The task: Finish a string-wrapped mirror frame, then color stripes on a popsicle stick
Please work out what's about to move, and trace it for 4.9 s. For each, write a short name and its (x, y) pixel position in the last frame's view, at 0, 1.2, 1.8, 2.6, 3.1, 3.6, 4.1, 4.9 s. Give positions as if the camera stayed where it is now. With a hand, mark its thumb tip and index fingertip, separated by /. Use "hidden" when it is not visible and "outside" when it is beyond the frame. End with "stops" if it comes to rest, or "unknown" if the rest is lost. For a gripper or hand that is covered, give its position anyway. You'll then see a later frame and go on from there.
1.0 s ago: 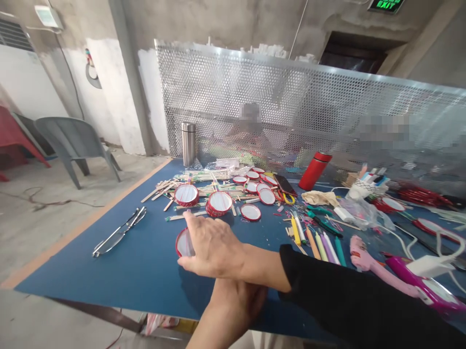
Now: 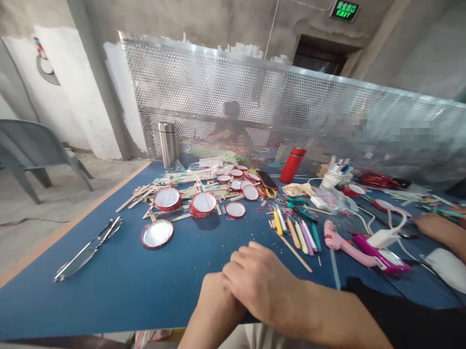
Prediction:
wooden popsicle stick: (296, 253) (296, 253) (292, 247) (256, 267) (251, 263) (254, 266) stops
white marker with pink end: (306, 238) (306, 238) (306, 238) (306, 238) (306, 238) (306, 238) (342, 222) (337, 239)
left hand: (244, 282)/(243, 293) (262, 292)/(263, 303) (259, 277)/(261, 291) (263, 268)/(258, 274) (254, 259)/(252, 272) (256, 264)/(250, 274) stops
right hand: (227, 276)/(233, 282) (306, 331)/(301, 341) (303, 258)/(303, 261) (264, 281)/(264, 286) (309, 226)/(305, 230) (307, 226)/(305, 230) (337, 225)/(327, 214) (345, 238)/(333, 230)

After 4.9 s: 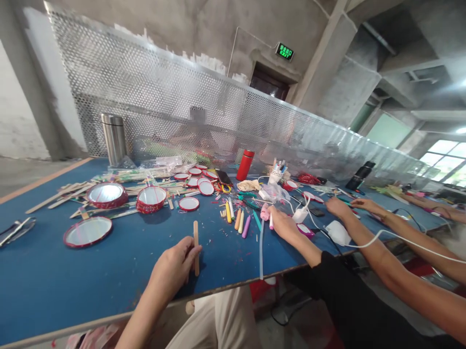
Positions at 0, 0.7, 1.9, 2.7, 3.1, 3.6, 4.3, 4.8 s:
white marker with pink end: (271, 220) (273, 258) (219, 242) (216, 250) stops
right hand: (277, 219)/(270, 214) (266, 251)/(260, 247) (209, 229)/(211, 226) (210, 241)/(204, 237) (208, 240)/(202, 237) (212, 237)/(205, 234) stops

